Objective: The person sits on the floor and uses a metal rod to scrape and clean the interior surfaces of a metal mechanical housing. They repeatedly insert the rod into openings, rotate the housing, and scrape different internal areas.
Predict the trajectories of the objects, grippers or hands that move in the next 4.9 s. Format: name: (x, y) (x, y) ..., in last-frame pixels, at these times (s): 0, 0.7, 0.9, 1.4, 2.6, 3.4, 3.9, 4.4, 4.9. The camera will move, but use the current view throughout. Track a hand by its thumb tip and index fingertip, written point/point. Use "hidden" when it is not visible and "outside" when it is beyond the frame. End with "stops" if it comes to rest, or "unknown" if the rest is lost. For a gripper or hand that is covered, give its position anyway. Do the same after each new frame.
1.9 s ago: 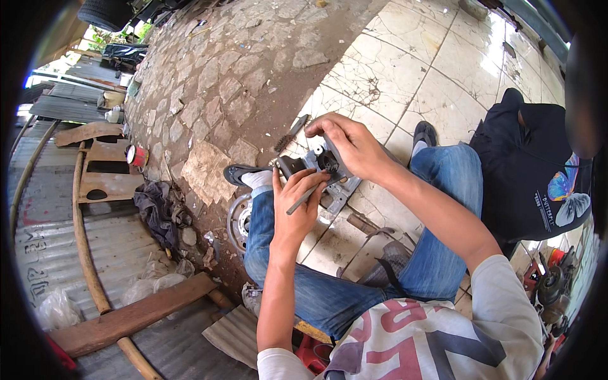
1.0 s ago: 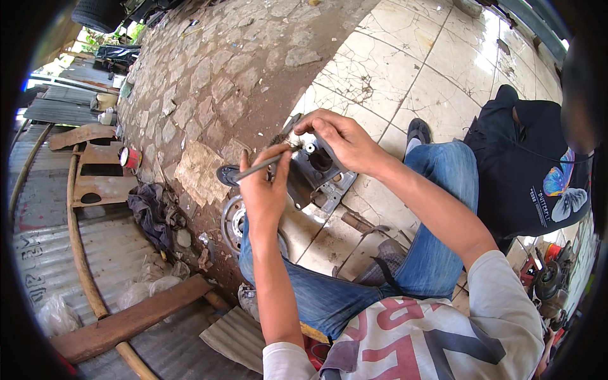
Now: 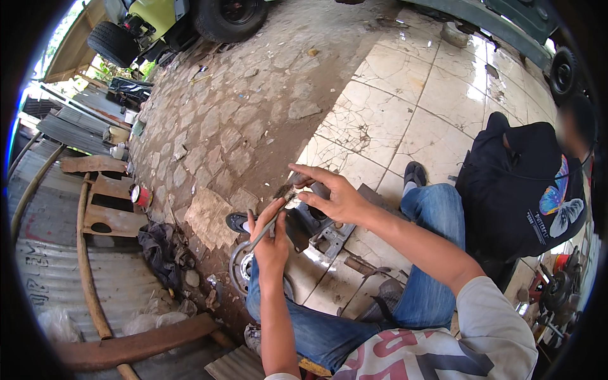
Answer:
thin metal rod: (270, 223) (271, 222) (274, 223) (279, 221) (277, 226) (278, 226) (279, 227) (278, 226) (285, 224)
left hand: (283, 214)/(282, 205) (283, 209)/(286, 200) (285, 210)/(289, 202) (291, 211)/(294, 207) (291, 218)/(295, 213) (290, 217)/(294, 213) (292, 216)/(296, 212) stops
right hand: (298, 197)/(291, 170) (302, 187)/(289, 177) (298, 195)/(286, 186) (303, 187)/(291, 183) (302, 190)/(292, 187) (303, 187)/(295, 185) (302, 186)/(294, 184) stops

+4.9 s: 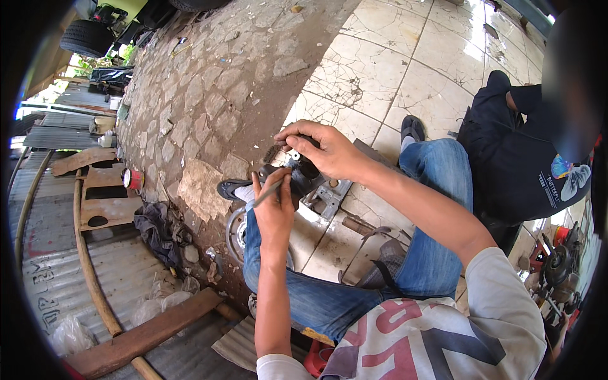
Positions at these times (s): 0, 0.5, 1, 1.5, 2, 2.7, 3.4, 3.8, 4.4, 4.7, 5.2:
thin metal rod: (271, 189) (265, 181) (262, 176) (287, 201) (293, 218) (287, 204) (234, 212) (263, 193) (249, 199) (241, 194) (245, 170)
metal housing with brackets and shaft: (303, 169) (303, 172) (301, 170) (304, 169) (304, 169) (305, 168) (304, 171) (309, 199) (306, 212) (299, 212) (302, 193)
left hand: (280, 175)/(282, 169) (279, 172)/(279, 168) (277, 169)/(278, 164) (295, 190)/(294, 184) (307, 200)/(308, 192) (296, 190)/(297, 183) (240, 206)/(255, 198) (245, 211)/(248, 195) (233, 202)/(252, 177) (232, 190)/(252, 171) (253, 169)/(263, 159)
right hand: (287, 141)/(279, 139) (287, 143)/(279, 141) (288, 142)/(279, 142) (290, 138)/(281, 138) (290, 138)/(282, 137) (291, 139)/(285, 138) (292, 138)/(284, 138) (300, 180)/(289, 168) (306, 163)/(303, 154) (295, 170)/(295, 157) (247, 176)/(238, 155)

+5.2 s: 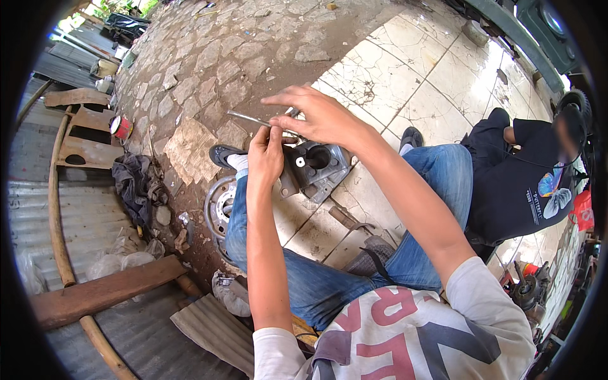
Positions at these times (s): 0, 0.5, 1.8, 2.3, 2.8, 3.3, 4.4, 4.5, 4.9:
thin metal rod: (265, 123) (264, 124) (347, 75) (366, 182) (357, 186) (344, 200) (345, 199) (337, 211) (332, 207)
metal housing with brackets and shaft: (315, 160) (314, 157) (318, 154) (307, 151) (306, 148) (304, 153) (294, 155) (290, 155) (287, 151)
left hand: (276, 122)/(285, 118) (277, 126)/(281, 122) (292, 155)/(289, 148) (280, 161)/(280, 154) (283, 160)/(280, 154) (272, 158)/(274, 159) (269, 157)/(265, 156) (265, 156)/(263, 158) (264, 153)/(264, 155)
right hand: (275, 123)/(268, 102) (274, 129)/(267, 118) (373, 57)/(324, 64) (379, 184)/(346, 169) (342, 196)/(336, 181) (338, 201)/(332, 185) (332, 209)/(327, 190) (327, 220)/(322, 204) (325, 209)/(319, 193)

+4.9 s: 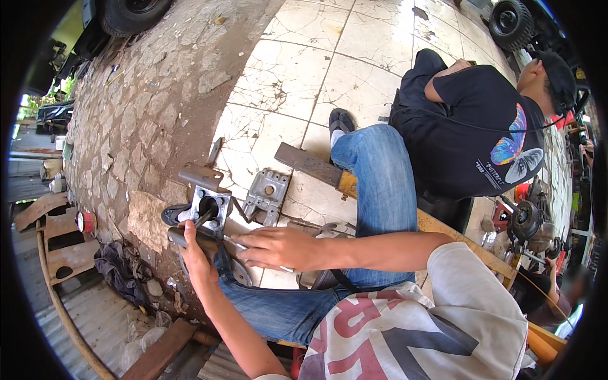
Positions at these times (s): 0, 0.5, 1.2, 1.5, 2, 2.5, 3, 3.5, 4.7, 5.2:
thin metal rod: (257, 254) (263, 245) (263, 232) (260, 239) (264, 241) (260, 240) (260, 241) (263, 243) (267, 259) (264, 248)
left hand: (186, 223)/(191, 219) (189, 221)/(189, 219) (190, 221)/(192, 218) (189, 222)/(192, 219) (193, 223)/(194, 220) (195, 224)/(196, 220) (189, 225)/(192, 223) (185, 224)/(193, 227) (186, 227)/(189, 232) (183, 233)/(196, 222)
right hand: (251, 258)/(238, 247) (254, 255)/(245, 244) (253, 251)/(246, 238) (251, 250)/(243, 237) (254, 250)/(244, 238) (260, 250)/(243, 242) (260, 254)/(242, 248) (259, 253)/(242, 246) (262, 258)/(239, 251) (267, 252)/(244, 245)

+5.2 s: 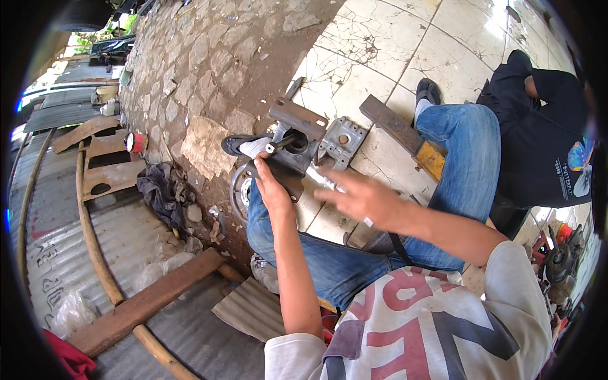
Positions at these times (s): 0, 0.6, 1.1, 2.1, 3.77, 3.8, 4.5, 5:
thin metal rod: (340, 195) (340, 196) (351, 176) (336, 210) (349, 173) stops
left hand: (252, 160)/(267, 153) (251, 154)/(262, 156) (270, 151)/(271, 156) (258, 152)/(252, 167) (261, 151)/(260, 160) (261, 151)/(261, 159) (266, 148)/(269, 152) (258, 150)/(263, 152)
right hand: (340, 199)/(320, 186) (338, 203)/(317, 193) (343, 197)/(324, 182) (331, 207)/(313, 199) (340, 178)/(318, 161) (337, 187)/(314, 173) (335, 192)/(314, 182) (334, 193)/(313, 182)

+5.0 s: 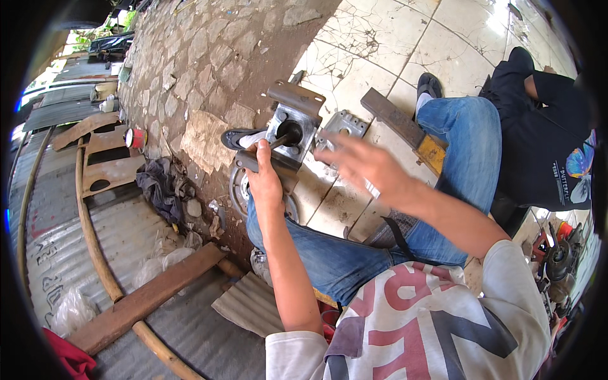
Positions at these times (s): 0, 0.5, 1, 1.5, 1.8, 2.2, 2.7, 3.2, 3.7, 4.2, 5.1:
thin metal rod: (351, 167) (351, 164) (351, 166) (351, 174) (344, 161) (346, 162) (349, 164) (351, 156) (364, 168) (338, 158) (349, 141)
metal housing with brackets and shaft: (289, 134) (293, 137) (287, 137) (284, 135) (291, 138) (289, 134) (287, 130) (287, 130) (288, 131) (290, 133) (307, 130)
left hand: (260, 139)/(264, 142) (265, 143)/(264, 144) (257, 143)/(260, 142) (255, 142)/(260, 143) (263, 145)/(263, 143) (259, 142)/(256, 145) (258, 134)/(260, 138) (259, 136)/(261, 139) (259, 136)/(263, 140) (265, 134)/(268, 141) (286, 127)/(282, 140)
right hand: (337, 183)/(316, 172) (338, 181)/(316, 168) (338, 183)/(314, 173) (343, 177)/(321, 165) (339, 167)/(318, 154) (342, 172)/(322, 156) (347, 173)/(327, 157) (340, 165)/(323, 148) (352, 174)/(335, 159) (358, 164)/(317, 147) (352, 151)/(339, 127)

